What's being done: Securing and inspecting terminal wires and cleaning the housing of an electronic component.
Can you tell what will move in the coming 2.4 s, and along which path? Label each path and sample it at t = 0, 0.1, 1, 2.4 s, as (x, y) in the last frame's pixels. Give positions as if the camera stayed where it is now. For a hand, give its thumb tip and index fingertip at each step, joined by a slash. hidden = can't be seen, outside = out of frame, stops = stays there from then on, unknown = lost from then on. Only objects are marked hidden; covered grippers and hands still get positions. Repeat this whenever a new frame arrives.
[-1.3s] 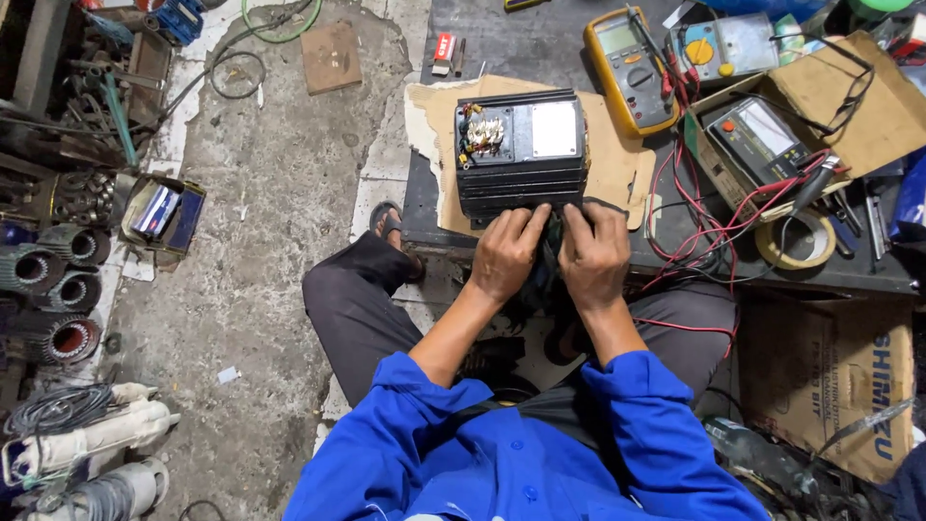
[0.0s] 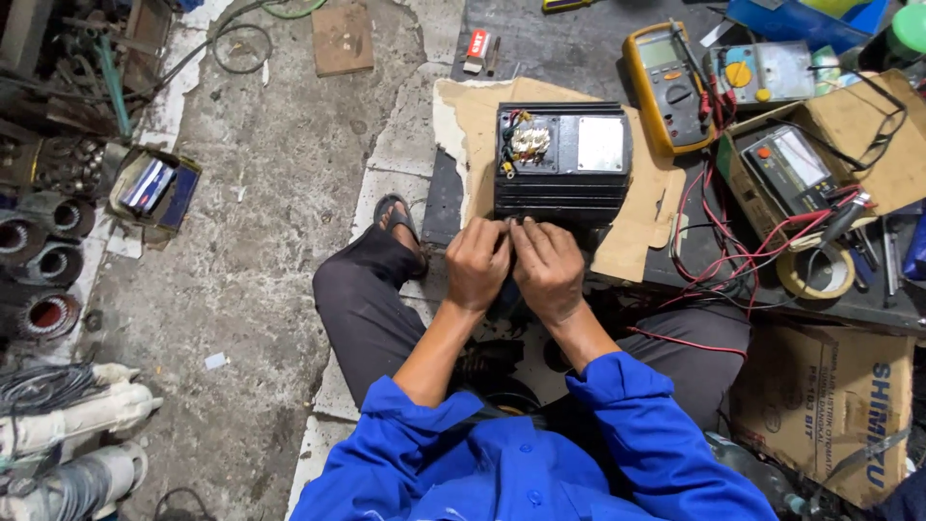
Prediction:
dark cleaning rag: (508, 289) (511, 292) (573, 287) (618, 271)
left hand: (509, 223)/(508, 232) (510, 223)/(510, 228) (561, 244)/(566, 219) (553, 244)/(559, 224)
right hand: (524, 230)/(511, 224) (526, 226)/(517, 222) (584, 236)/(572, 221) (567, 241)/(566, 225)

